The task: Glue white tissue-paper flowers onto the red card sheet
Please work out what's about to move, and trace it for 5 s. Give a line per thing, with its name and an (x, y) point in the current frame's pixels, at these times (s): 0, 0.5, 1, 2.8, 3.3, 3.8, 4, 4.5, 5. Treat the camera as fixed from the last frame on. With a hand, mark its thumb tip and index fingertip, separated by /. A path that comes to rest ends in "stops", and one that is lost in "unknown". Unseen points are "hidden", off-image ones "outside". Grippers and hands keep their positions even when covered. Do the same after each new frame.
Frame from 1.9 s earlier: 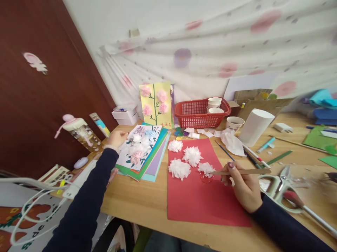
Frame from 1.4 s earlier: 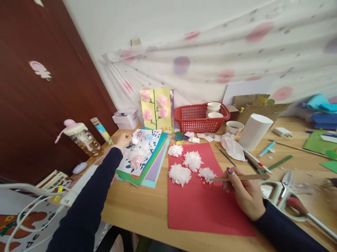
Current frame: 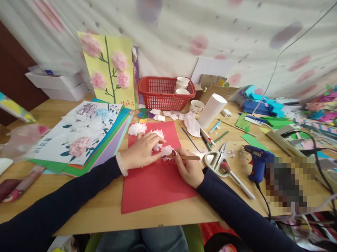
brown flat tweezers: (184, 157) (185, 158) (192, 155) (195, 155) (193, 155) (194, 154) (191, 153) (188, 151) (190, 155)
small white tissue-paper piece: hidden hidden hidden hidden hidden (67, 114) (93, 128) (158, 161) (168, 157)
left hand: (163, 153)/(163, 146) (162, 166)/(164, 141) (161, 167)/(165, 141) unknown
right hand: (175, 153)/(172, 159) (174, 153)/(171, 157) (180, 149)/(177, 154) (185, 149)/(181, 159) (182, 150)/(179, 160) (185, 148)/(180, 160) (183, 146)/(180, 159) (180, 145)/(179, 156) (181, 148)/(178, 160)

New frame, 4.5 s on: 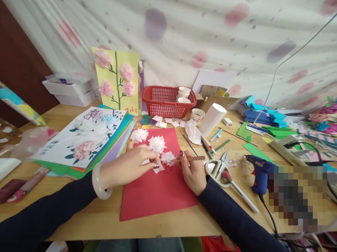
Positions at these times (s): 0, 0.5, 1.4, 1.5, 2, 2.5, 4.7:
brown flat tweezers: (189, 159) (190, 163) (185, 166) (187, 164) (187, 159) (182, 161) (196, 159)
small white tissue-paper piece: (158, 167) (168, 164) (169, 159) (170, 159) hidden hidden hidden
left hand: (156, 162)/(158, 170) (166, 161)/(164, 163) (164, 177)/(168, 154) (165, 176)/(167, 153) (163, 177)/(167, 152) (163, 177)/(168, 153) (80, 119)/(79, 117)
right hand: (181, 152)/(179, 163) (181, 156)/(178, 167) (175, 159)/(172, 166) (176, 158)/(173, 165) (179, 153)/(177, 164) (174, 157)/(174, 165) (196, 147)/(188, 159)

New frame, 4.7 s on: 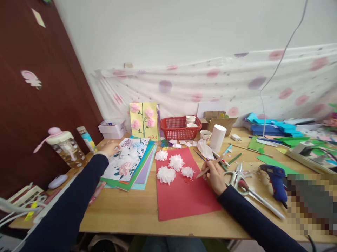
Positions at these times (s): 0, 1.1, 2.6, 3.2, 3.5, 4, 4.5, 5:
brown flat tweezers: (209, 167) (204, 168) (206, 172) (200, 171) (197, 172) (205, 170) (210, 173) (208, 174)
left hand: (122, 147)/(121, 145) (186, 172)/(186, 174) (185, 186)/(184, 167) (184, 185)/(184, 166) (183, 184)/(184, 167) (184, 185)/(185, 167) (121, 146)/(123, 144) (115, 153)/(114, 144)
right hand: (206, 158)/(203, 170) (198, 162)/(196, 172) (197, 166)/(193, 175) (190, 168)/(190, 177) (189, 169)/(191, 178) (198, 165)/(194, 174) (200, 165)/(196, 176) (201, 166)/(198, 177)

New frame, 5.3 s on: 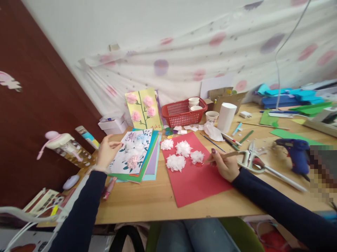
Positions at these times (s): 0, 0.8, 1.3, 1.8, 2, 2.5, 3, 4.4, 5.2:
brown flat tweezers: (222, 157) (216, 152) (212, 155) (211, 157) (223, 154) (227, 152) (227, 152) (229, 153) (234, 151)
small white tissue-paper piece: (123, 146) (203, 166) (199, 159) (198, 160) hidden hidden hidden hidden hidden
small white tissue-paper piece: hidden hidden hidden hidden hidden hidden hidden (121, 147) (208, 158)
left hand: (123, 145)/(116, 135) (199, 161)/(201, 147) (197, 155)/(199, 147) (193, 171)/(191, 148) (194, 172)/(191, 147) (139, 144)/(141, 144) (118, 157)/(121, 154) (122, 152)/(123, 144) (207, 155)/(206, 144)
right hand: (212, 151)/(209, 162) (209, 147)/(205, 157) (206, 150)/(205, 160) (201, 153)/(204, 161) (215, 147)/(209, 157) (220, 144)/(214, 156) (220, 145)/(214, 157) (220, 147)/(215, 158) (233, 142)/(219, 154)

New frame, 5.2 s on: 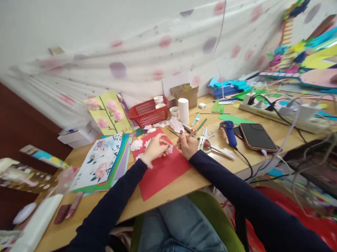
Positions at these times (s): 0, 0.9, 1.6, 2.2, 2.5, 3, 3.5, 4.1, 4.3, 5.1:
brown flat tweezers: (185, 139) (177, 141) (177, 140) (175, 140) (180, 138) (176, 141) (178, 140) (176, 141) stops
small white tissue-paper piece: hidden hidden hidden hidden hidden hidden hidden (141, 145) (153, 153) (161, 150)
left hand: (168, 146)/(167, 137) (160, 170)/(151, 146) (162, 169)/(156, 149) (160, 169)/(156, 152) (149, 162)/(150, 156) (109, 148)/(107, 147) unknown
right hand: (181, 132)/(177, 144) (167, 138)/(170, 148) (171, 134)/(172, 145) (167, 137)/(169, 147) (174, 130)/(173, 142) (171, 133)/(173, 144) (172, 132)/(173, 144) (169, 135)/(171, 147) (168, 137)/(170, 148) (167, 140)/(169, 150)

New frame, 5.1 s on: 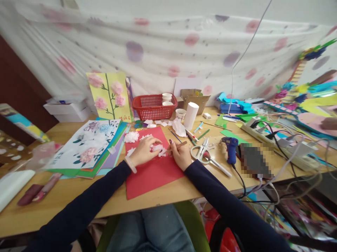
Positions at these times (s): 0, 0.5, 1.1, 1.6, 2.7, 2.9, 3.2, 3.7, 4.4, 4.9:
brown flat tweezers: (177, 146) (172, 149) (178, 147) (179, 146) (182, 142) (180, 144) (179, 144) (176, 144) (175, 147) (171, 150)
small white tissue-paper piece: (112, 150) (112, 150) (112, 150) (112, 150) (112, 150) (112, 150) (122, 147) (155, 162) (159, 149) (160, 150)
left hand: (160, 150)/(161, 144) (158, 166)/(157, 144) (158, 166)/(156, 144) (158, 166)/(156, 144) (110, 147)/(110, 144) (112, 146)/(110, 147) (121, 143)/(118, 145) (156, 156)/(152, 159) (160, 156)/(161, 144) (160, 166)/(158, 143)
right hand: (170, 141)/(167, 151) (163, 146)/(166, 154) (171, 141)/(169, 149) (171, 141)/(169, 150) (180, 134)/(175, 145) (175, 137)/(172, 148) (171, 139)/(168, 150) (170, 138)/(168, 149) (168, 142)/(167, 153) (161, 147)/(167, 155)

